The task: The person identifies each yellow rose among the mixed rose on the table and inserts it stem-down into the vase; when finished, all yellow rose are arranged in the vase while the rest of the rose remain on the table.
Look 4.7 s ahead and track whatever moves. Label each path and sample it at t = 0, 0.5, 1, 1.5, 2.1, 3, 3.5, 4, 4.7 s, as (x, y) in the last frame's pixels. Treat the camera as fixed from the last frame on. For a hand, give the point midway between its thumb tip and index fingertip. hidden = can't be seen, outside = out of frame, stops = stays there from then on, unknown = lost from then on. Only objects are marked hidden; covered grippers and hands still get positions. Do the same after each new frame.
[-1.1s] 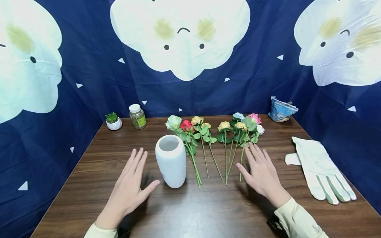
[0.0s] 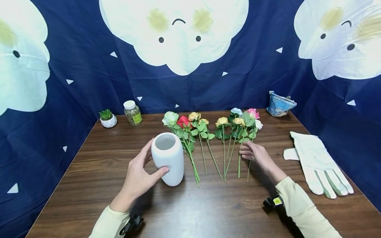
yellow rose: (235, 139) (235, 139) (235, 139) (235, 139) (236, 139) (239, 135) (241, 132) (248, 128) (258, 123)
right hand: (241, 142) (240, 141) (236, 140) (233, 141) (229, 144) (232, 141) (236, 138) (242, 133) (249, 127)

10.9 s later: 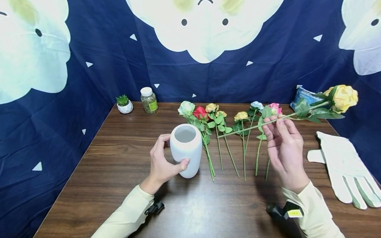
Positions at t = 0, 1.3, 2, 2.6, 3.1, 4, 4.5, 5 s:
yellow rose: (294, 114) (264, 97) (250, 96) (235, 95) (226, 93) (202, 93) (187, 94) (181, 95)
right hand: (275, 118) (243, 103) (229, 104) (215, 106) (206, 109) (188, 112) (177, 117) (174, 120)

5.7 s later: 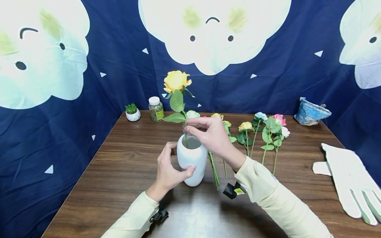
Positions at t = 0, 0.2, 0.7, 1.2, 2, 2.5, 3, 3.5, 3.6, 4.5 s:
yellow rose: (180, 108) (178, 121) (189, 126) stops
right hand: (180, 127) (181, 127) (221, 123) (262, 117) (253, 129) (251, 138) (249, 141) (246, 145) (246, 146) (243, 150)

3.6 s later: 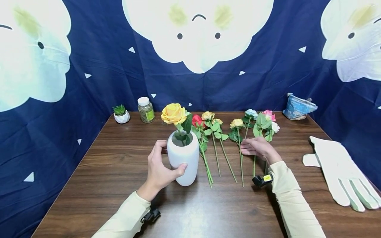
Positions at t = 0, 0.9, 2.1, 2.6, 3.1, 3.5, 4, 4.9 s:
yellow rose: (239, 143) (239, 143) (246, 132) (249, 128) (254, 126) (259, 123) (264, 122) (271, 120)
right hand: (237, 143) (234, 147) (238, 138) (242, 134) (246, 132) (251, 129) (254, 126) (262, 121)

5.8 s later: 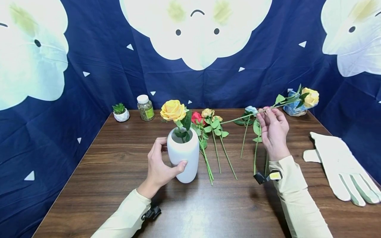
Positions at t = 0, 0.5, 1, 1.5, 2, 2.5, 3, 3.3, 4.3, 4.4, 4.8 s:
yellow rose: (274, 106) (277, 102) (278, 99) (280, 97) (276, 99) (273, 100) (268, 100) (259, 95) (219, 96) (215, 99) (207, 105)
right hand: (265, 108) (266, 106) (265, 103) (263, 103) (255, 105) (252, 106) (246, 108) (237, 103) (202, 115) (200, 118) (195, 123)

